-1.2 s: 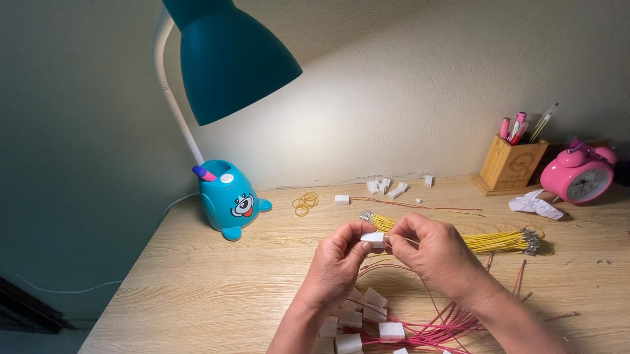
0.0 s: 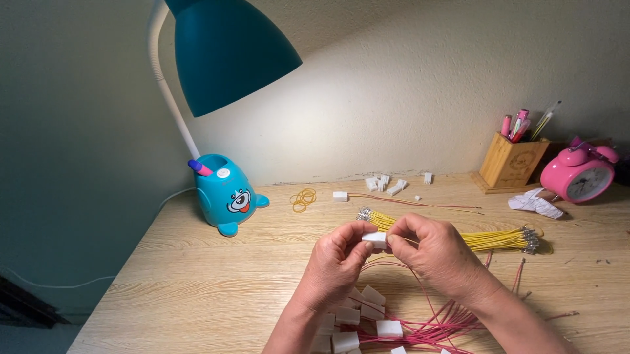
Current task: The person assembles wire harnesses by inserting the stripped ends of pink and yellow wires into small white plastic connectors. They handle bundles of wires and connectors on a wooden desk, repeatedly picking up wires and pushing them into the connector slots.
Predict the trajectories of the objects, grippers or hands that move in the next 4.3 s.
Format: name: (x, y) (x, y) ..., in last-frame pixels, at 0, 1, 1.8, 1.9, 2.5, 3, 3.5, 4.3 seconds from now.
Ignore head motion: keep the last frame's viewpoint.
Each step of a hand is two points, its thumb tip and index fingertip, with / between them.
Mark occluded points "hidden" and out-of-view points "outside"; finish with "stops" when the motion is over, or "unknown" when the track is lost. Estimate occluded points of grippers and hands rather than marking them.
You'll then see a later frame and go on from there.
thin pink wire: (411, 241) (410, 240) (414, 243) (414, 242) (389, 235) (388, 234) (393, 232) (411, 234)
right hand: (392, 241)/(392, 247) (393, 239)/(394, 247) (393, 242)/(394, 246) (394, 242)/(394, 246) (390, 237)/(390, 238) (393, 235)/(395, 236) (396, 233)/(401, 237) (392, 234)/(395, 239)

